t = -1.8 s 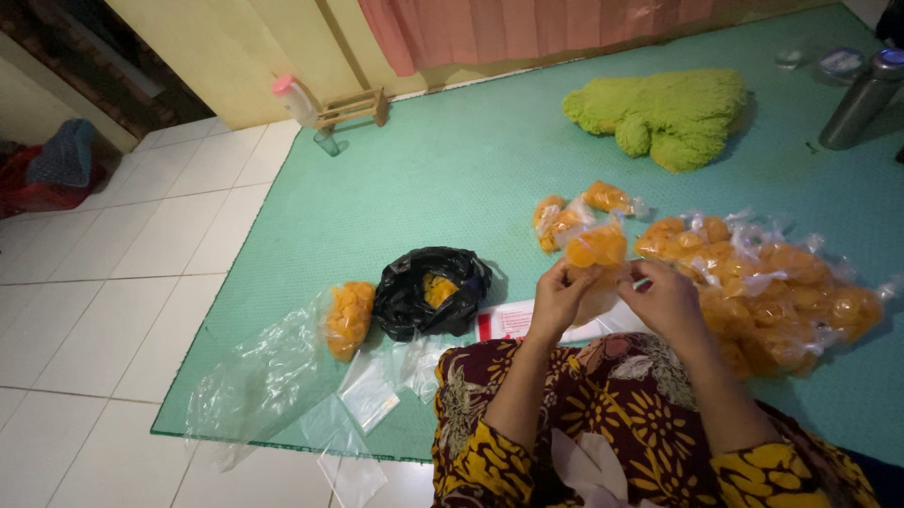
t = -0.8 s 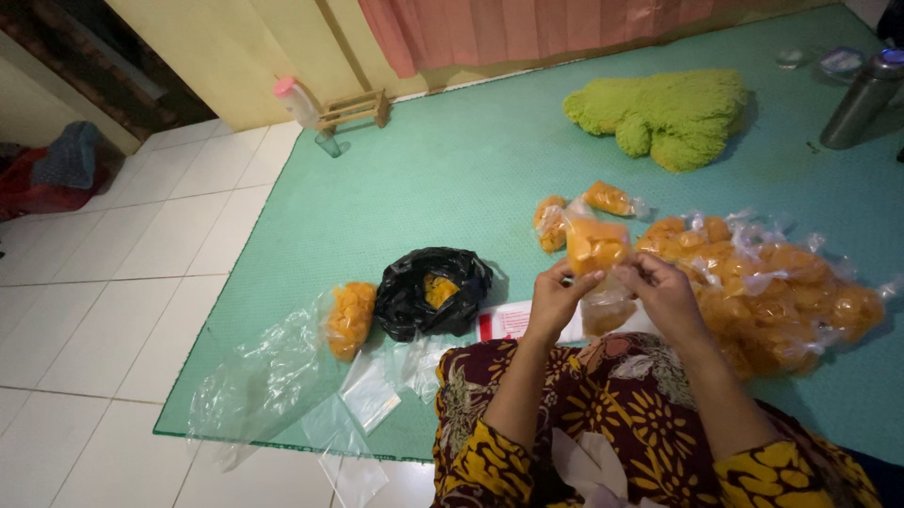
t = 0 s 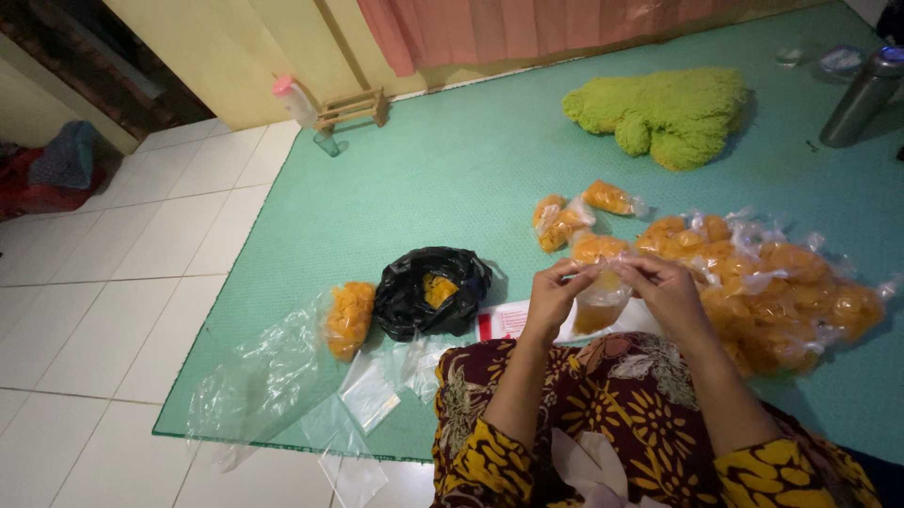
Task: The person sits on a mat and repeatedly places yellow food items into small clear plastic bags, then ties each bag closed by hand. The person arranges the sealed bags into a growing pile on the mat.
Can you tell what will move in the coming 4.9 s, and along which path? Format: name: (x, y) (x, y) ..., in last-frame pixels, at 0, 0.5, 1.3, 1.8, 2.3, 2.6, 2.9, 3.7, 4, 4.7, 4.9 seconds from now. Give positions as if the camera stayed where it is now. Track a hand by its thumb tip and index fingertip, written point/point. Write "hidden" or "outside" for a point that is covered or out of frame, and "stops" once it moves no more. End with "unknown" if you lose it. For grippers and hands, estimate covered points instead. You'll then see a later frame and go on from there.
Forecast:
left hand: (594, 276)/(596, 267) (593, 272)/(593, 267) (597, 276)/(598, 263) (594, 271)/(593, 271) (591, 277)/(586, 268) (592, 283)/(591, 269) (597, 278)/(600, 265) (595, 288)/(594, 266) (601, 284)/(597, 275) (600, 275)/(594, 269) (610, 289)/(599, 275)
right hand: (622, 271)/(618, 261) (615, 277)/(609, 266) (611, 281)/(610, 270) (616, 279)/(612, 267) (613, 285)/(609, 273) (611, 283)/(609, 270) (609, 279)/(616, 272) (614, 283)/(610, 279) (614, 285)/(610, 279) (609, 280)/(611, 270) (612, 274)/(610, 271)

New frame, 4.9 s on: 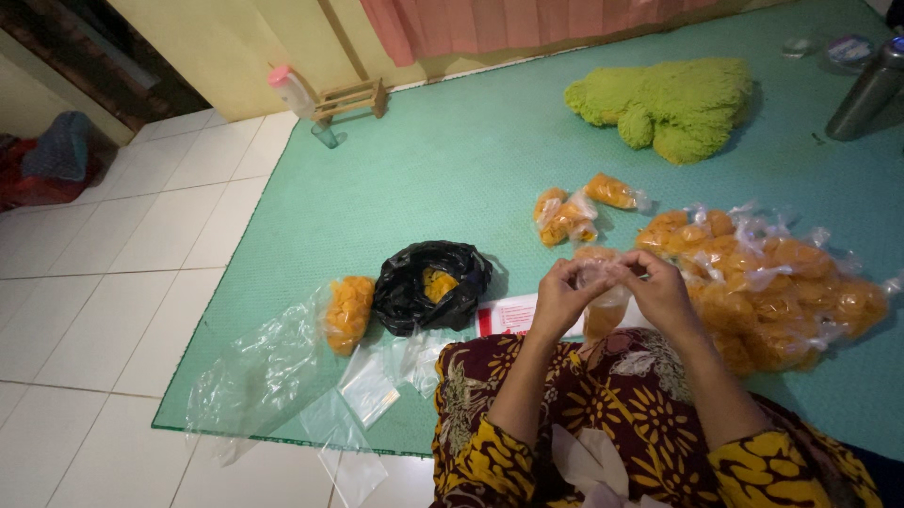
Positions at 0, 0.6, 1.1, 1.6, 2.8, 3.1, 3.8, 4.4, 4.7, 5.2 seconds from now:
small clear bag of yellow food: (603, 309) (593, 299) (604, 313) (606, 310) (599, 305) (595, 306) (610, 310) (602, 313) (589, 314) (565, 310)
left hand: (611, 284)/(600, 269) (601, 276)/(590, 268) (608, 286)/(602, 272) (605, 293)/(599, 263) (602, 281)/(599, 276) (604, 281)/(601, 277) (609, 284)/(609, 269) (597, 274)/(597, 263) (595, 293)/(594, 261) (561, 277)/(561, 273)
right hand: (613, 268)/(611, 265) (610, 284)/(609, 264) (613, 276)/(613, 262) (614, 276)/(618, 265) (612, 284)/(623, 268) (609, 289)/(618, 275) (609, 293)/(622, 273) (611, 272)/(609, 269) (629, 244)/(616, 249) (599, 263)/(603, 263)

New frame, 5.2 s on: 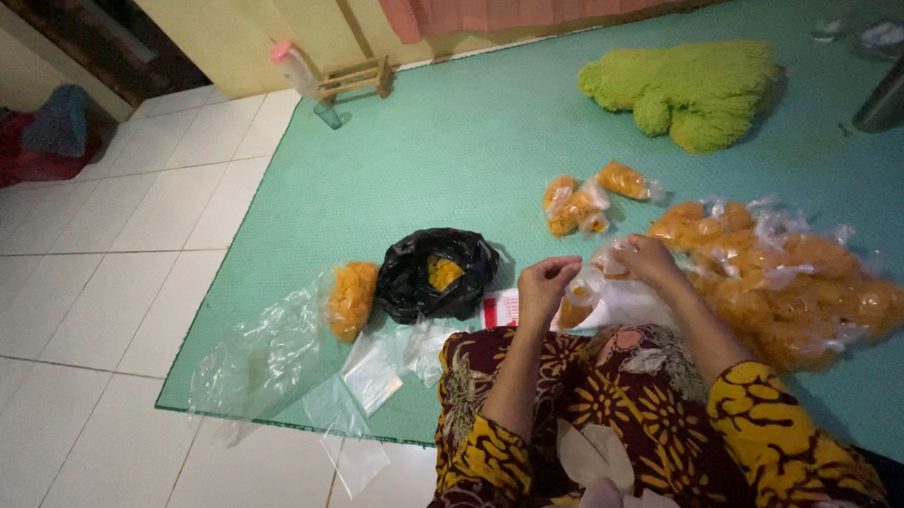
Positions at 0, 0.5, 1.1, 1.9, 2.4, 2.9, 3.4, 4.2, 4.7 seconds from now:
small clear bag of yellow food: (578, 301) (581, 298) (590, 298) (608, 293) (609, 289) (590, 302) (607, 286) stops
small clear bag of yellow food: (613, 261) (616, 290) stops
left hand: (575, 267)/(575, 262) (574, 268)/(575, 262) (587, 273)/(586, 253) (604, 257)/(601, 257) (591, 257)/(588, 255) (588, 246)/(583, 241) (609, 263)/(597, 262) (596, 258)/(597, 249) (602, 256)/(604, 247)
right hand: (613, 253)/(617, 252) (619, 283)/(631, 286) (609, 267)/(607, 267) (628, 251)/(633, 247) (638, 249)/(637, 243) (620, 273)/(624, 261) (631, 253)/(634, 246) (648, 236)/(652, 232) (638, 246)/(641, 237)

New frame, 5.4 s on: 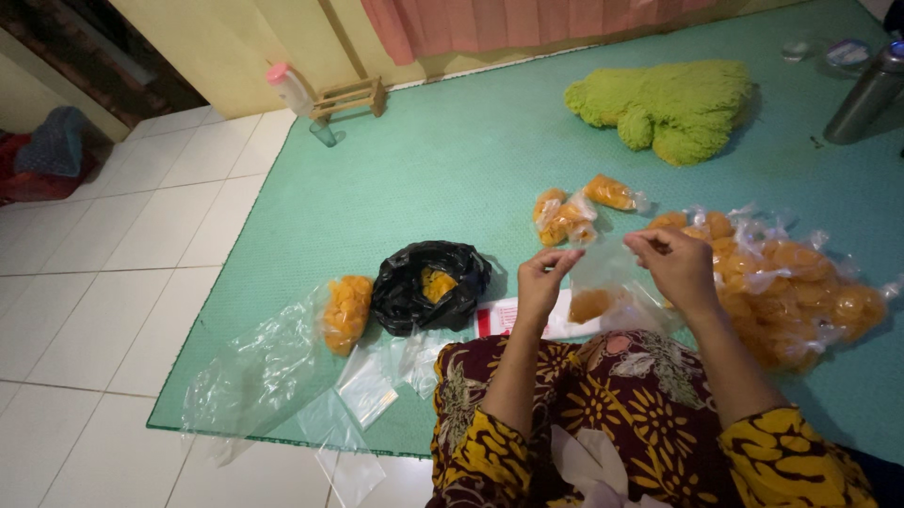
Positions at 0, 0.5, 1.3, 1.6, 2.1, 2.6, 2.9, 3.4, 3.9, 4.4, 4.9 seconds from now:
small clear bag of yellow food: (597, 288) (588, 294) (610, 270) (579, 263) (581, 253) (589, 253) (593, 258) (608, 271) (603, 282) (608, 282) (611, 288)
left hand: (577, 256)/(579, 253) (594, 255)/(594, 247) (581, 260)/(618, 289) (583, 260)/(604, 259) (603, 269)/(610, 280) (603, 293)/(593, 299) (588, 301)/(583, 300) (590, 280)/(590, 264) (605, 283)/(601, 262) (615, 293)/(610, 270) (600, 277)/(602, 263)
right hand: (629, 243)/(630, 239) (600, 270)/(601, 232) (605, 265)/(607, 271) (621, 262)/(607, 268) (651, 245)/(633, 267) (609, 282)/(603, 273) (602, 294)/(594, 287) (616, 268)/(610, 266) (622, 268)/(617, 268) (626, 256)/(641, 252) (614, 264)/(611, 251)

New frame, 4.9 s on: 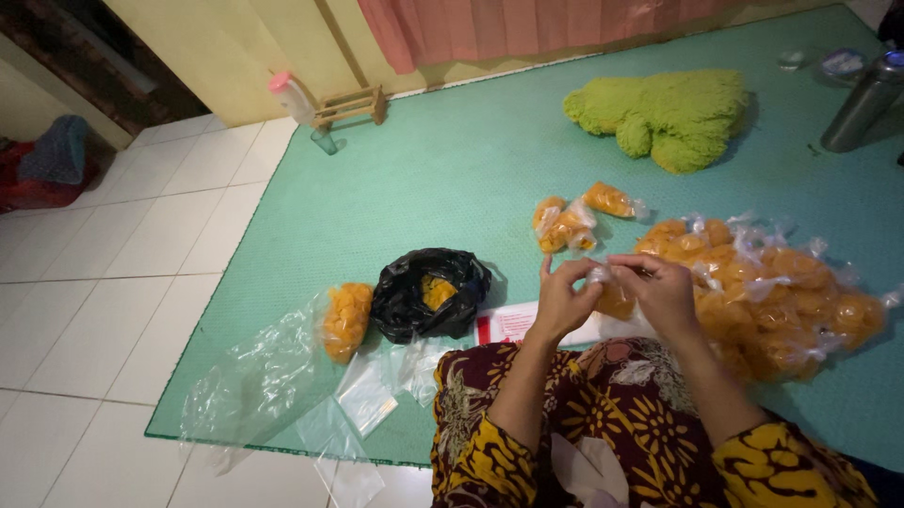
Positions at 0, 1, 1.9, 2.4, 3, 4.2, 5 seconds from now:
small clear bag of yellow food: (612, 295) (614, 306) (607, 309) (612, 321) (612, 295) (676, 282) (787, 254)
left hand: (601, 284)/(602, 269) (610, 284)/(607, 271) (593, 263)/(598, 256) (624, 286)/(628, 284) (627, 316)/(616, 284) (666, 280)/(661, 267) (761, 267)/(747, 251)
right hand: (615, 271)/(611, 258) (618, 278)/(621, 261) (609, 272)/(611, 268) (630, 248)/(630, 246) (605, 273)/(610, 271) (684, 288)/(683, 263) (804, 264)/(810, 254)

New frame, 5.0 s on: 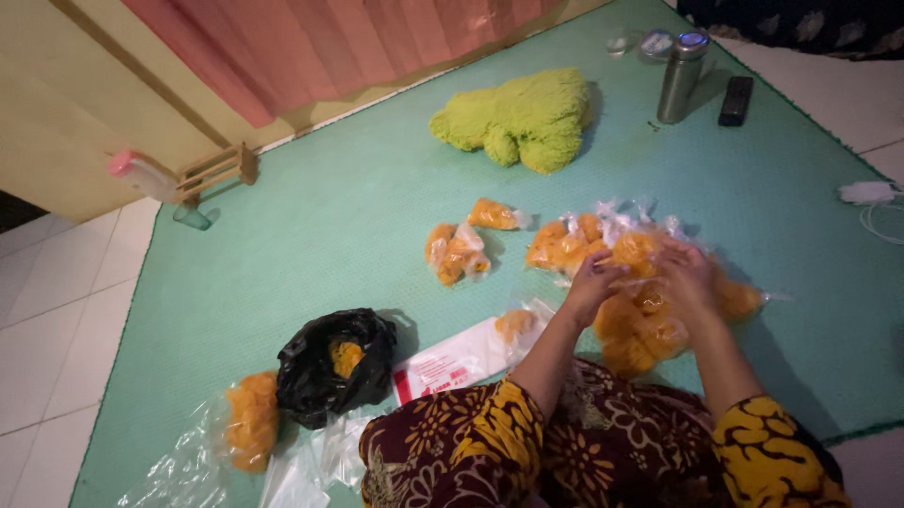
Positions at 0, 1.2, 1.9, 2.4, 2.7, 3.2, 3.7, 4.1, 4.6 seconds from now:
small clear bag of yellow food: (637, 255) (624, 284) stops
small clear bag of yellow food: (516, 325) (513, 338) (494, 342) (481, 368) (472, 364) (471, 378) (454, 386) (471, 370) (476, 390)
left hand: (623, 268)/(611, 253) (516, 359)/(496, 355) (484, 336)/(483, 331) (456, 342)/(447, 346) (458, 335)/(457, 337) (447, 334)/(444, 336) (441, 327)/(447, 320) (428, 319)/(432, 313) (467, 326)/(462, 321)
right hand: (658, 256)/(662, 243) (522, 363)/(530, 356) (507, 320)/(503, 319) (483, 323)/(492, 317) (473, 329)/(479, 318) (490, 311)/(489, 306) (472, 344)/(477, 326) (471, 344)/(476, 331) (475, 335)/(474, 331)

